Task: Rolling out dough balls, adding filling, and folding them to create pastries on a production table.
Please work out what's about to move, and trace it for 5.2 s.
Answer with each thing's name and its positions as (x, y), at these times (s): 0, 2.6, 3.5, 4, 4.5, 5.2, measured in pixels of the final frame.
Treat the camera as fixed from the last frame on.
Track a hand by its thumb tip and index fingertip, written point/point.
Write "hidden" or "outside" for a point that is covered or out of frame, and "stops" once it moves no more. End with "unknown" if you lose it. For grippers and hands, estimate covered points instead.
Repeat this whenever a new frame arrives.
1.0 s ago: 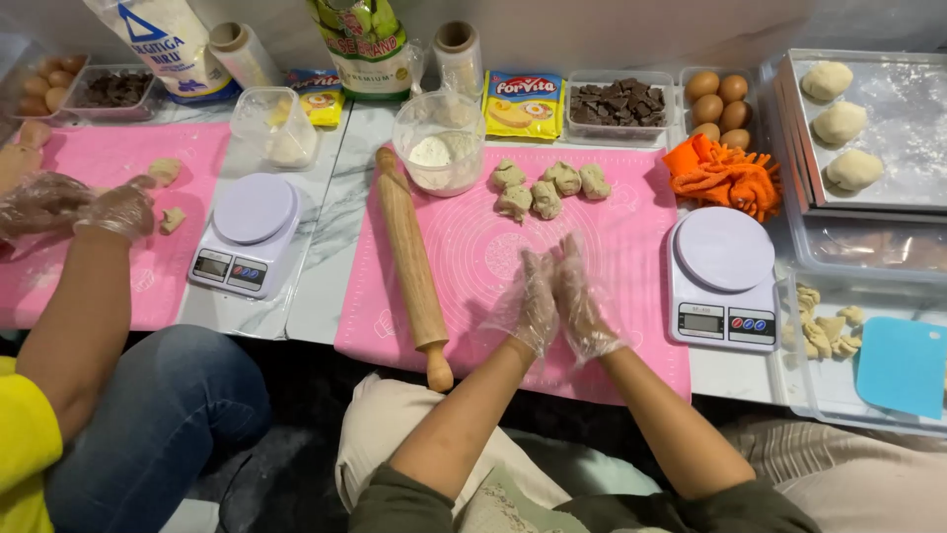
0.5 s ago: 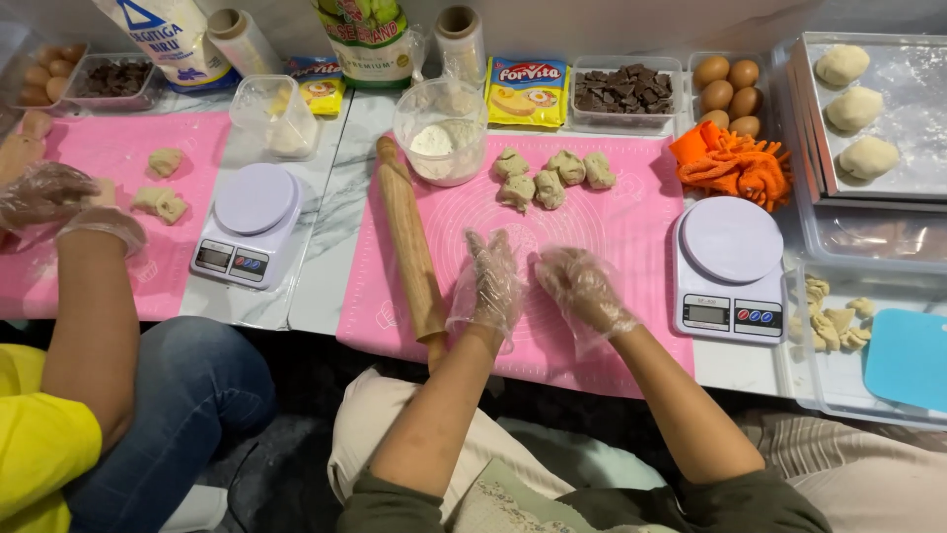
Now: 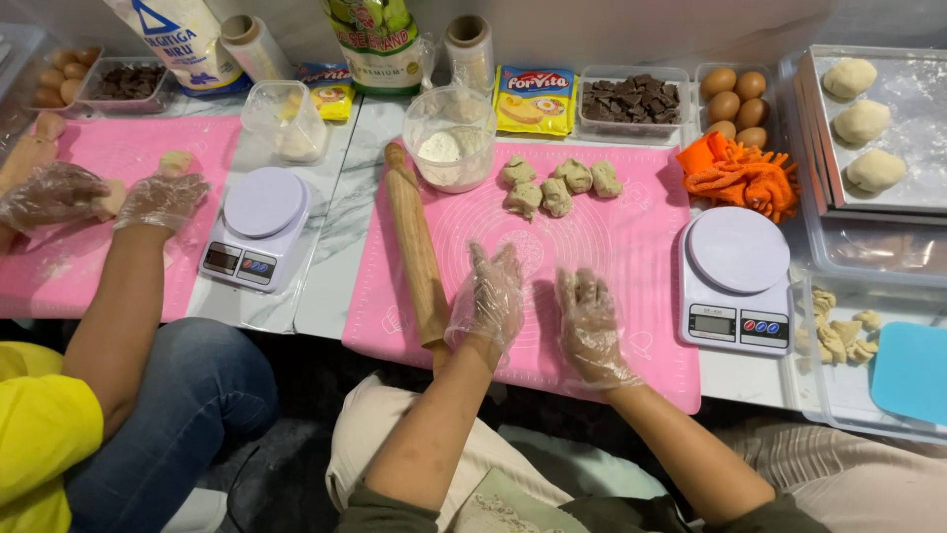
left hand: (453, 272)/(498, 255) (480, 248)/(517, 240) (469, 262)/(514, 247) (515, 249)/(537, 242) (520, 296)/(555, 272) (508, 253)/(523, 247)
right hand: (563, 311)/(556, 259) (554, 279)/(565, 243) (612, 259)/(590, 261) (594, 272)/(583, 259) (643, 252)/(616, 222) (593, 237)/(583, 229)

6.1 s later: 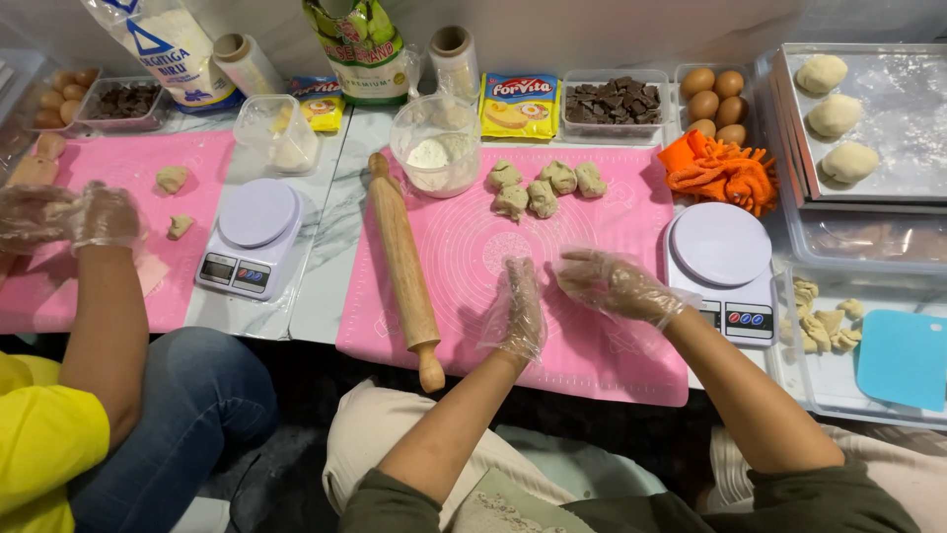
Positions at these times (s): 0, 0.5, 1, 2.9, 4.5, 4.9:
left hand: (510, 264)/(522, 255) (587, 277)/(589, 300) (533, 298)/(537, 285) (508, 282)/(521, 253) (511, 253)/(534, 238) (550, 257)/(574, 252)
right hand: (570, 283)/(559, 268) (607, 256)/(588, 230) (626, 239)/(619, 223) (589, 253)/(572, 224) (623, 255)/(603, 240) (615, 226)/(585, 213)

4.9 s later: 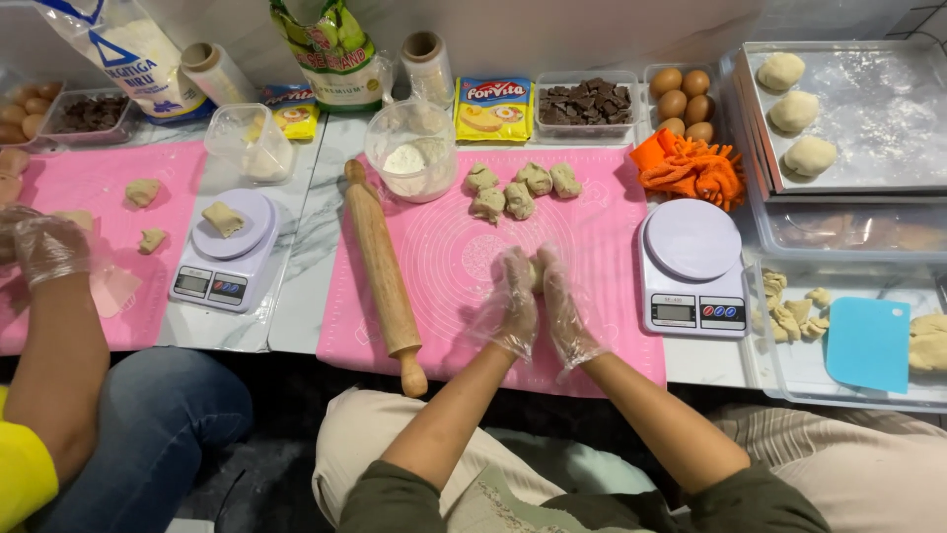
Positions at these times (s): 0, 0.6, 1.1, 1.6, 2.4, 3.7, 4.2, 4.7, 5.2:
smooth round dough ball: (534, 274) (543, 269) (541, 269) (549, 281) (549, 281) (548, 268) (539, 271) (539, 251) (546, 247)
left hand: (523, 256)/(548, 250) (516, 263)/(505, 242) (528, 273)/(534, 266) (505, 286)/(522, 269) (490, 292)/(523, 284) (557, 267)/(537, 255) (490, 269)/(517, 262) (448, 260)/(489, 255) (460, 255)/(507, 254)
right hand: (587, 223)/(559, 211) (587, 251)/(565, 254) (546, 255)/(536, 267) (600, 238)/(567, 221) (632, 236)/(602, 207) (573, 251)/(561, 243) (526, 284)/(531, 253) (524, 277)/(524, 249) (538, 270)/(546, 240)

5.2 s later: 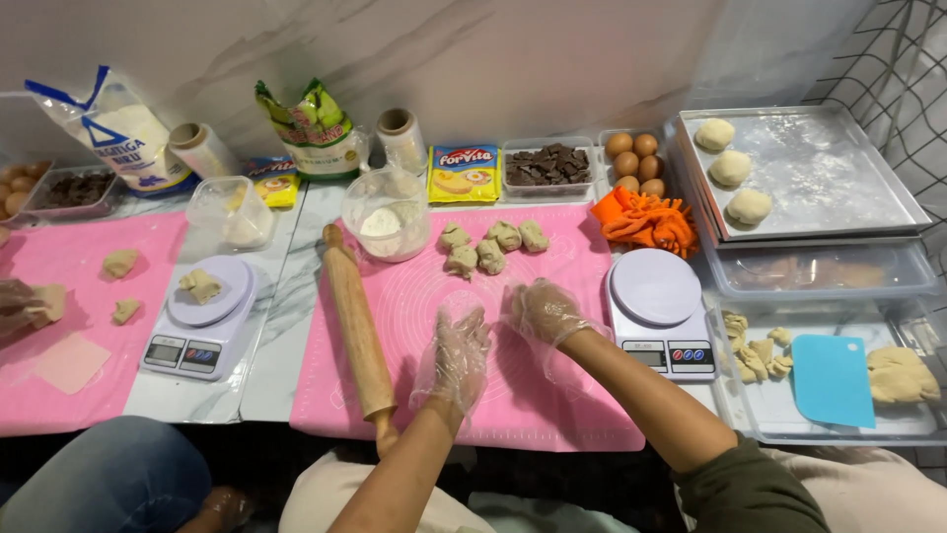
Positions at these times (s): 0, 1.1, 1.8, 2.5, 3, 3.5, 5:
left hand: (433, 312)/(481, 310) (482, 323)/(485, 336) (487, 315)/(484, 333) (486, 318)/(484, 336) (477, 320)/(482, 326) (477, 319)/(478, 330) (524, 348)/(510, 321)
right hand: (513, 323)/(519, 294) (520, 339)/(515, 314) (511, 331)/(513, 306) (525, 344)/(525, 307) (516, 338)/(511, 312) (522, 337)/(513, 310) (527, 301)/(512, 292)

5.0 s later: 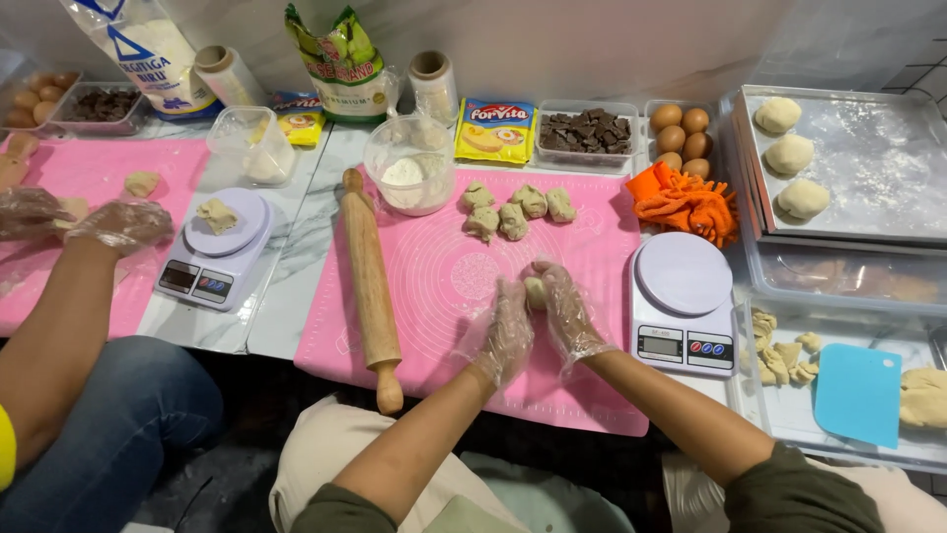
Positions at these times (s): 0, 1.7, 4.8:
smooth round dough ball: (534, 292) (520, 288) (837, 114)
left hand: (534, 323)/(522, 294) (450, 266)/(474, 287) unknown
right hand: (545, 275)/(530, 264) (497, 307)/(509, 289) (841, 128)/(846, 125)

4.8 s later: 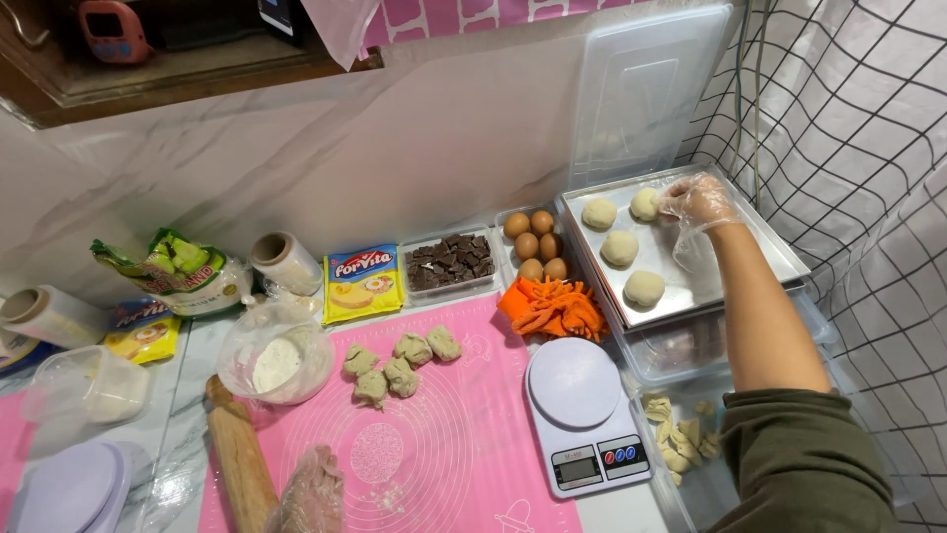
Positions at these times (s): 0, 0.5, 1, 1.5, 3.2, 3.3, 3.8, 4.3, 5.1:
rough dough piece: (442, 343) (442, 343) (442, 343) (444, 347) (375, 476) (381, 503) (374, 441) (385, 425) (392, 429)
right hand: (660, 205)/(663, 200) (649, 193)/(645, 192) (519, 281)/(519, 278) (437, 346)/(443, 338) (368, 487)/(365, 473) (391, 507)/(380, 490) (398, 502)/(394, 495) (379, 436)/(379, 418) (402, 390)/(381, 382)

